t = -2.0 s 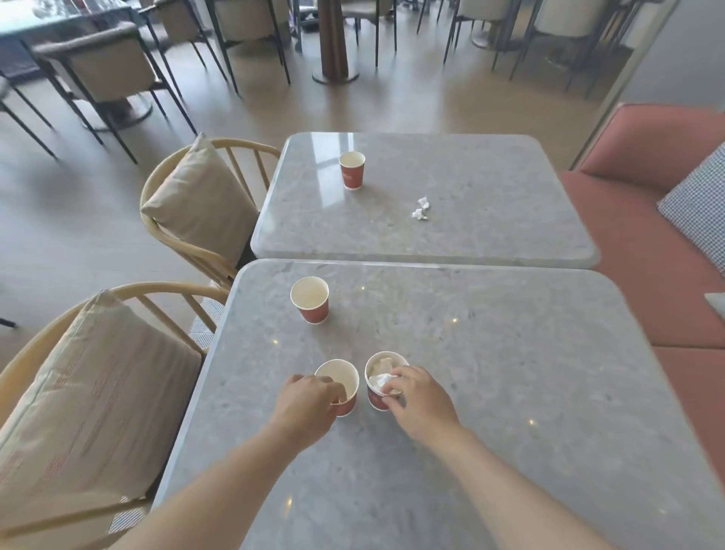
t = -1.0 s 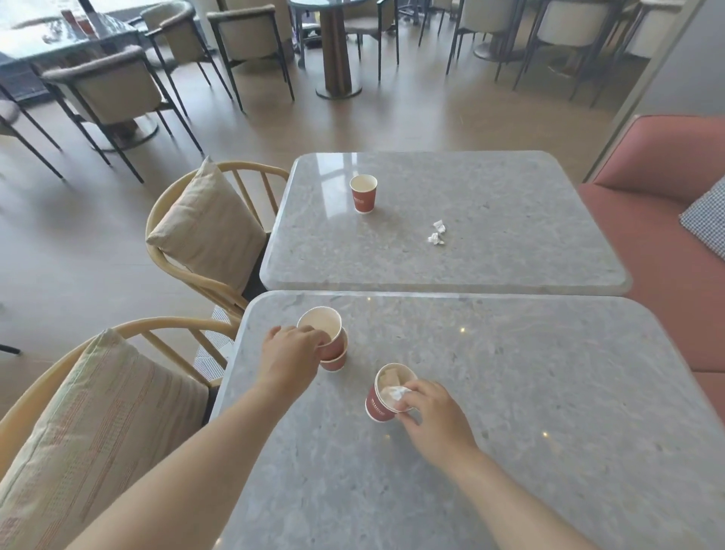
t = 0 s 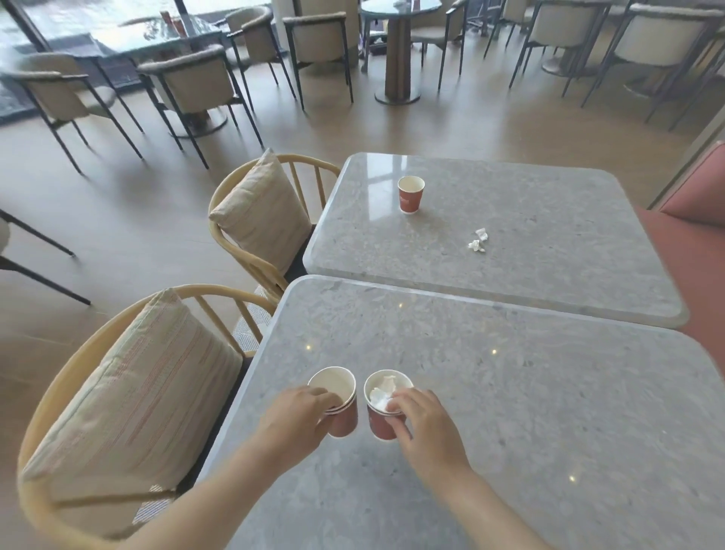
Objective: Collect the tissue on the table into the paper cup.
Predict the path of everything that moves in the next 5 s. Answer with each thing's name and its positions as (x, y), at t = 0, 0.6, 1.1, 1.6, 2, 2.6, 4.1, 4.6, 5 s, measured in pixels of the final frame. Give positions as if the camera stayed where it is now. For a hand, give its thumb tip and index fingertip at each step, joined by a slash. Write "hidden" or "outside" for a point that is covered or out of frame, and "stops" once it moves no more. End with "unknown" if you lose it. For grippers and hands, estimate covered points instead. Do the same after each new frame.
red paper cup: (334, 396) (65, 487) outside outside outside outside (234, 58) (309, 52) (362, 50)
red paper cups with tissue inside: (387, 401) (132, 475) outside outside outside outside (239, 66) (313, 56) (360, 59)
left hand: (332, 411)/(339, 407) (75, 527)/(80, 512) outside outside outside outside (230, 62)/(233, 65) (305, 54)/(307, 56) (357, 52)/(359, 56)
right hand: (389, 416)/(388, 411) (137, 486)/(117, 481) outside outside outside outside (237, 70)/(238, 68) (309, 61)/(310, 59) (355, 63)/(355, 61)

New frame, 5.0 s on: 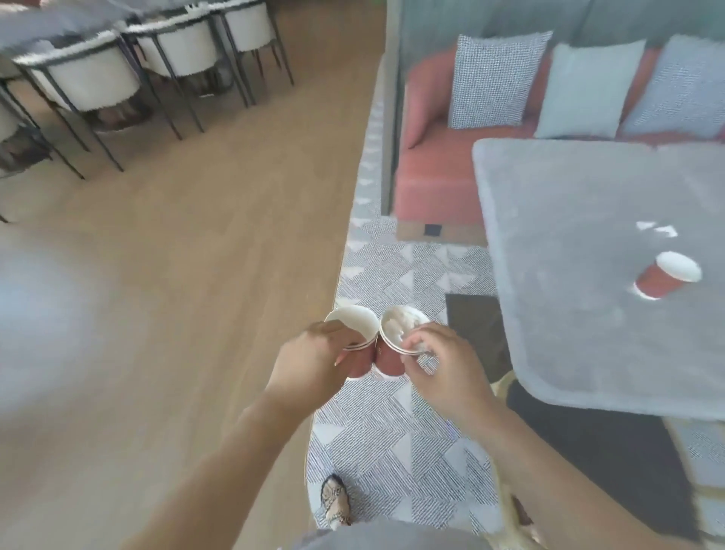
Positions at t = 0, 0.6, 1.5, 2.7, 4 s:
red paper cup: (353, 335) (475, 269) (663, 234) (639, 210) (637, 195)
red paper cups with tissue inside: (400, 338) (519, 293) (666, 285) (671, 234) (652, 224)
left hand: (361, 347)/(363, 346) (460, 283)/(469, 277) (646, 239)/(651, 238) (616, 211)/(622, 205) (645, 223)/(646, 225)
right hand: (406, 355)/(408, 350) (518, 312)/(522, 301) (663, 291)/(669, 284) (663, 238)/(667, 234) (664, 235)/(666, 233)

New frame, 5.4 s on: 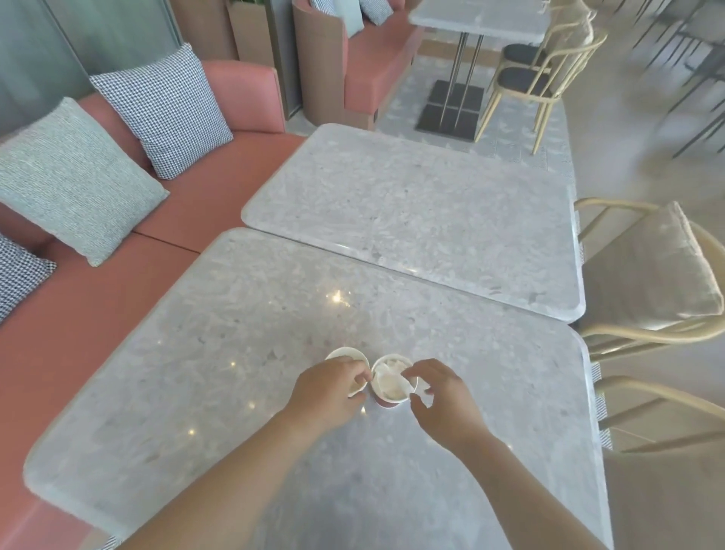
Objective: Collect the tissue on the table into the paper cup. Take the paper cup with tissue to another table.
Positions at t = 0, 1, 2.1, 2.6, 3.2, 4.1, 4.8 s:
red paper cup: (348, 367) hidden (403, 376) outside hidden hidden hidden
red paper cups with tissue inside: (393, 380) (393, 380) (460, 387) outside outside hidden hidden
left hand: (366, 388)/(370, 380) (372, 376)/(384, 357) (403, 390)/(416, 381) outside unknown
right hand: (416, 396)/(402, 378) (411, 402)/(395, 388) (454, 402)/(444, 392) outside unknown

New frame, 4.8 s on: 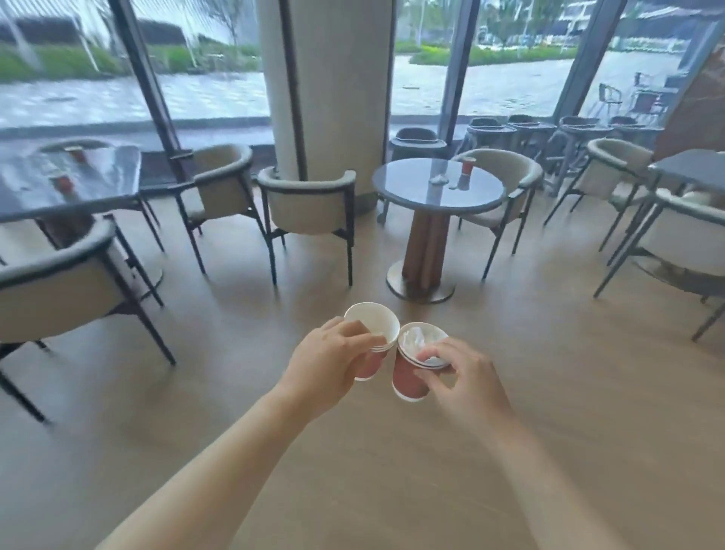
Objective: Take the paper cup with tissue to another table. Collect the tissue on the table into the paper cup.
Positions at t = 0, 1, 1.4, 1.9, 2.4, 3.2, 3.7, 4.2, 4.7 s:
red paper cup: (372, 333) (122, 339) (58, 261) (162, 183) (141, 155) (98, 152) (91, 159) (77, 159) (52, 160)
red paper cups with tissue inside: (419, 358) (182, 322) (110, 254) (190, 182) (163, 154) (114, 150) (106, 158) (95, 160) (68, 159)
left hand: (361, 350)/(386, 340) (123, 359)/(135, 338) (59, 273)/(65, 261) (161, 193)/(167, 185) (143, 162)/(145, 156) (103, 155)/(100, 154) (96, 160)/(94, 160) (83, 160)/(82, 160) (57, 161)/(56, 161)
right hand: (416, 375)/(416, 361) (194, 334)/(184, 327) (120, 258)/(112, 252) (194, 187)/(190, 181) (166, 155)/(162, 152) (121, 151)/(117, 150) (110, 159)/(110, 159) (99, 158)/(99, 160) (73, 157)/(71, 158)

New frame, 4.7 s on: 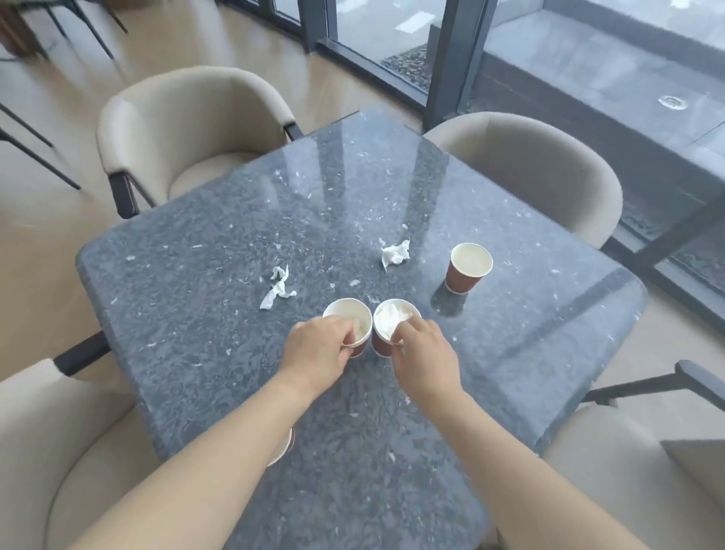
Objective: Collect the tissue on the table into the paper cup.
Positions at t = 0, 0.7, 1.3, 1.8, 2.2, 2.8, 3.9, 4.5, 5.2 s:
red paper cup: (348, 324) (343, 314) (343, 314) (343, 314) (343, 314) (340, 318) (348, 340) (352, 344) (283, 354)
red paper cup: (283, 445) (283, 445) (283, 445) (283, 445) (283, 445) (266, 435) (310, 365) (310, 365) (298, 378)
twisted white tissue: (278, 288) (294, 288) (305, 321) (350, 302) (338, 313) (337, 317) (344, 343) (346, 335) (282, 344)
crumpled white tissue: (394, 254) (394, 254) (390, 278) (377, 302) (379, 315) (386, 311) stops
left hand: (349, 342)/(347, 339) (307, 272)/(306, 269) (286, 309)/(301, 307) (348, 324)/(360, 296) (323, 350)/(333, 330) (273, 417)/(276, 400) (294, 369)/(291, 335) (291, 379)/(287, 346) (286, 375)/(280, 318)
right hand: (400, 343)/(397, 340) (368, 263)/(367, 255) (388, 280)/(373, 278) (387, 307)/(374, 296) (382, 334)/(378, 317) (358, 338)/(348, 331) (356, 360)/(346, 350) (364, 363)/(352, 357) (314, 369)/(301, 367)

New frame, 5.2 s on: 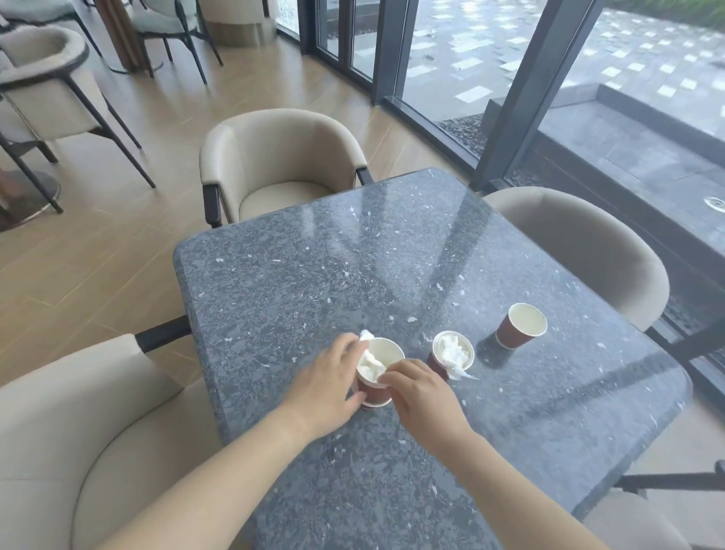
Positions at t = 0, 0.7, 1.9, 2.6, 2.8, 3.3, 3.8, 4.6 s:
red paper cup: (379, 369) (407, 372) (465, 341) (465, 341) (465, 341) (465, 341) (454, 348) (477, 317)
red paper cups with tissue inside: (451, 355) (451, 355) (455, 350) (460, 344) (459, 345) (461, 341) (454, 345) (513, 305)
red paper cup: (521, 325) (521, 325) (530, 319) (500, 335) (504, 332) stops
left hand: (367, 388)/(369, 338) (381, 376)/(393, 372) (458, 374)/(463, 356) (462, 347)/(463, 331) (458, 348)/(458, 338) (451, 350)/(450, 334) (432, 386)/(425, 357) (436, 346)/(439, 340)
right hand: (391, 388)/(381, 384) (459, 392)/(447, 368) (521, 349)/(513, 327) (494, 362)/(488, 352) (488, 365)/(484, 348) (453, 383)/(450, 350) (460, 373)/(445, 346) (509, 329)/(507, 320)

